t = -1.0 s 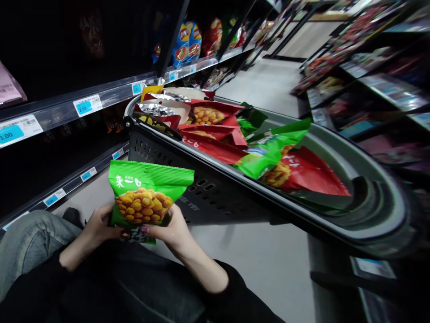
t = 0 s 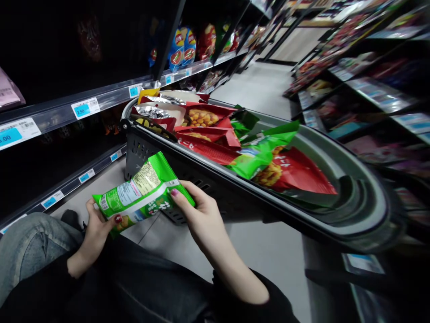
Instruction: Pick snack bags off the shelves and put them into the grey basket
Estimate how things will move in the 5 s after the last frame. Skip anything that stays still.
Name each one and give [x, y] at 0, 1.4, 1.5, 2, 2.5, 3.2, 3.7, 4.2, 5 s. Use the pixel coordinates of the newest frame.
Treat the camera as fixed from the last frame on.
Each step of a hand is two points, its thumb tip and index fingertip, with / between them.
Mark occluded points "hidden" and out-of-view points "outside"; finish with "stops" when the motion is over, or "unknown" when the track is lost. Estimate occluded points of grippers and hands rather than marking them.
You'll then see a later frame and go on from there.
green peanut snack bag: [136, 196] [111, 204] [114, 209] [120, 196] [122, 218] [154, 203] [132, 213] [141, 201] [138, 206]
left hand: [117, 211]/[100, 198] [76, 183]/[77, 187] [81, 187]/[78, 192] [73, 183]/[74, 186] [66, 228]/[60, 223] [132, 238]/[140, 254] [119, 239]/[116, 250] [135, 244]/[143, 255] [134, 251]/[130, 265]
right hand: [170, 191]/[165, 187] [141, 202]/[138, 199] [140, 205]/[137, 203] [153, 198]/[150, 196] [170, 201]/[167, 201] [166, 153]/[172, 159] [180, 161]/[170, 163] [149, 153]/[150, 159] [144, 157]/[147, 160]

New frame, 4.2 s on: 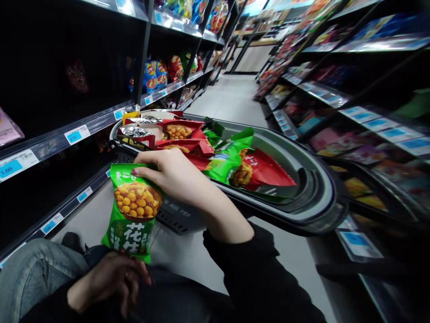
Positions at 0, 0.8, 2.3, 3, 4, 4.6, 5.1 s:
green peanut snack bag: [133, 214] [133, 219] [148, 215] [131, 201] [127, 200] [131, 198] [112, 206]
left hand: [136, 259]/[145, 270] [134, 266]/[133, 284] [107, 247]/[113, 237] [118, 238]/[118, 227] [115, 239]/[113, 256] [112, 242]/[115, 253] [94, 224]/[95, 211]
right hand: [135, 170]/[136, 175] [130, 174]/[134, 176] [172, 170]/[155, 194] [141, 165]/[139, 167] [135, 157]/[129, 158] [144, 158]/[138, 148] [126, 199]/[137, 174]

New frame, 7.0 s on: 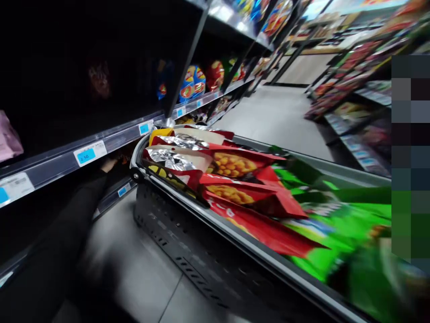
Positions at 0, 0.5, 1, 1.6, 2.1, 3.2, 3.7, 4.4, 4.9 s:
orange and brown peanut snack bag: [123, 160] [116, 177] [104, 207] [156, 294] [160, 304] [162, 309] [150, 318] [153, 289] [151, 284]

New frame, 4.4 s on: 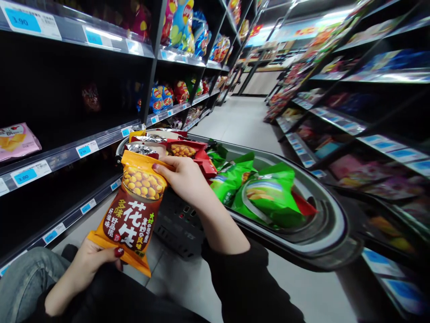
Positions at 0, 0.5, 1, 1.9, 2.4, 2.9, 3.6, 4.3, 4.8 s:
orange and brown peanut snack bag: [132, 211] [132, 211] [133, 210] [131, 199] [169, 214] [168, 218] [142, 225] [139, 222] [146, 209]
left hand: [123, 249]/[121, 268] [124, 247]/[123, 264] [125, 247]/[127, 257] [123, 236]/[126, 237] [125, 248]/[131, 240] [133, 260]/[138, 252] [120, 254]/[122, 249] [116, 250]/[120, 246] [120, 245]/[122, 235]
right hand: [154, 166]/[153, 173] [153, 166]/[152, 173] [153, 166]/[156, 175] [153, 162]/[151, 168] [191, 164]/[175, 167] [183, 158]/[168, 180] [162, 174]/[158, 172] [158, 174]/[153, 171] [166, 163]/[160, 163]

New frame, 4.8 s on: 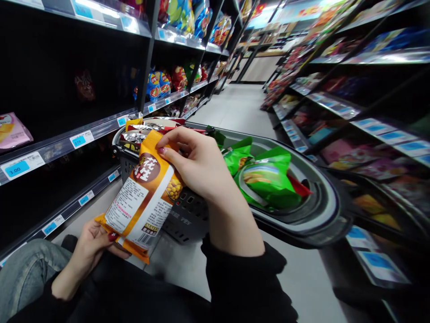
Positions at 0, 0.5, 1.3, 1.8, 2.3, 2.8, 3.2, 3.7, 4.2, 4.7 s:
orange and brown peanut snack bag: [143, 197] [142, 197] [144, 198] [144, 198] [145, 198] [144, 199] [144, 197] [142, 199] [126, 206] [139, 193]
left hand: [118, 233]/[120, 224] [120, 242]/[123, 241] [115, 243]/[117, 250] [116, 245]/[116, 251] [116, 244]/[117, 252] [116, 244]/[117, 252] [117, 243]/[117, 250] [112, 233]/[115, 223] [115, 227]/[112, 226] [123, 240]/[136, 238]
right hand: [163, 150]/[157, 149] [161, 151]/[158, 149] [160, 151]/[160, 150] [161, 151]/[160, 150] [160, 151]/[160, 150] [159, 151]/[160, 150] [159, 151]/[160, 150] [161, 151]/[158, 151] [160, 161]/[148, 157] [155, 150]/[160, 158]

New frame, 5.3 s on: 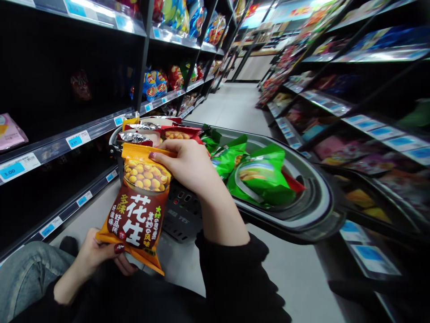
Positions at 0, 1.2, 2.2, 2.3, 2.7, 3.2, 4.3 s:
orange and brown peanut snack bag: [138, 206] [154, 197] [136, 213] [137, 213] [138, 213] [138, 211] [131, 196]
left hand: [124, 245]/[131, 255] [111, 238]/[116, 221] [118, 265]/[125, 263] [121, 272]/[127, 272] [115, 269]/[125, 274] [116, 264]/[120, 271] [99, 224]/[102, 217]
right hand: [152, 154]/[155, 159] [175, 151]/[174, 155] [151, 162]/[150, 157] [149, 161]/[151, 156] [147, 160]/[153, 154] [147, 159]/[152, 154] [155, 154]/[153, 149]

